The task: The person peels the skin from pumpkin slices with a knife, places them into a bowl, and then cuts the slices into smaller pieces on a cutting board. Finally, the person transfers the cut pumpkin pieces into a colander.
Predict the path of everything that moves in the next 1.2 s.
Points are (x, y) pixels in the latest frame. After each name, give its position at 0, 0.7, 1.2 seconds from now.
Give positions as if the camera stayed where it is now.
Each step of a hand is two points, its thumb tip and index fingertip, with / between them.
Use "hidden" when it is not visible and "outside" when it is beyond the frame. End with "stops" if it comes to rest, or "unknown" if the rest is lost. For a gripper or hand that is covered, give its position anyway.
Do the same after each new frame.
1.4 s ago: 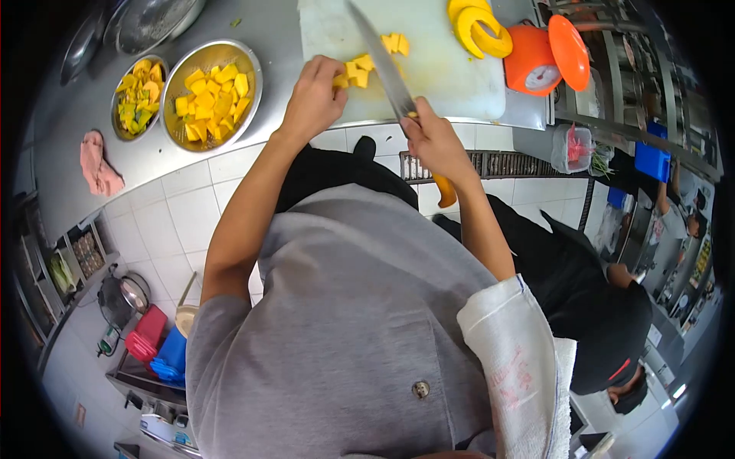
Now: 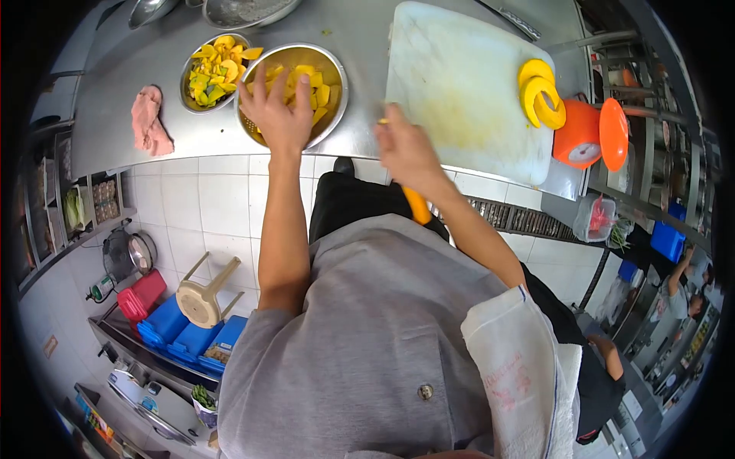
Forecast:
large knife with orange handle: (393, 138) (501, 162) (495, 165)
small pumpkin scrap: hidden (278, 77) (236, 50)
left hand: (303, 80)/(285, 68) (290, 71)/(286, 64) (240, 60)/(233, 47)
right hand: (377, 131)/(383, 119) (492, 174)/(494, 175) (484, 179)/(487, 182)

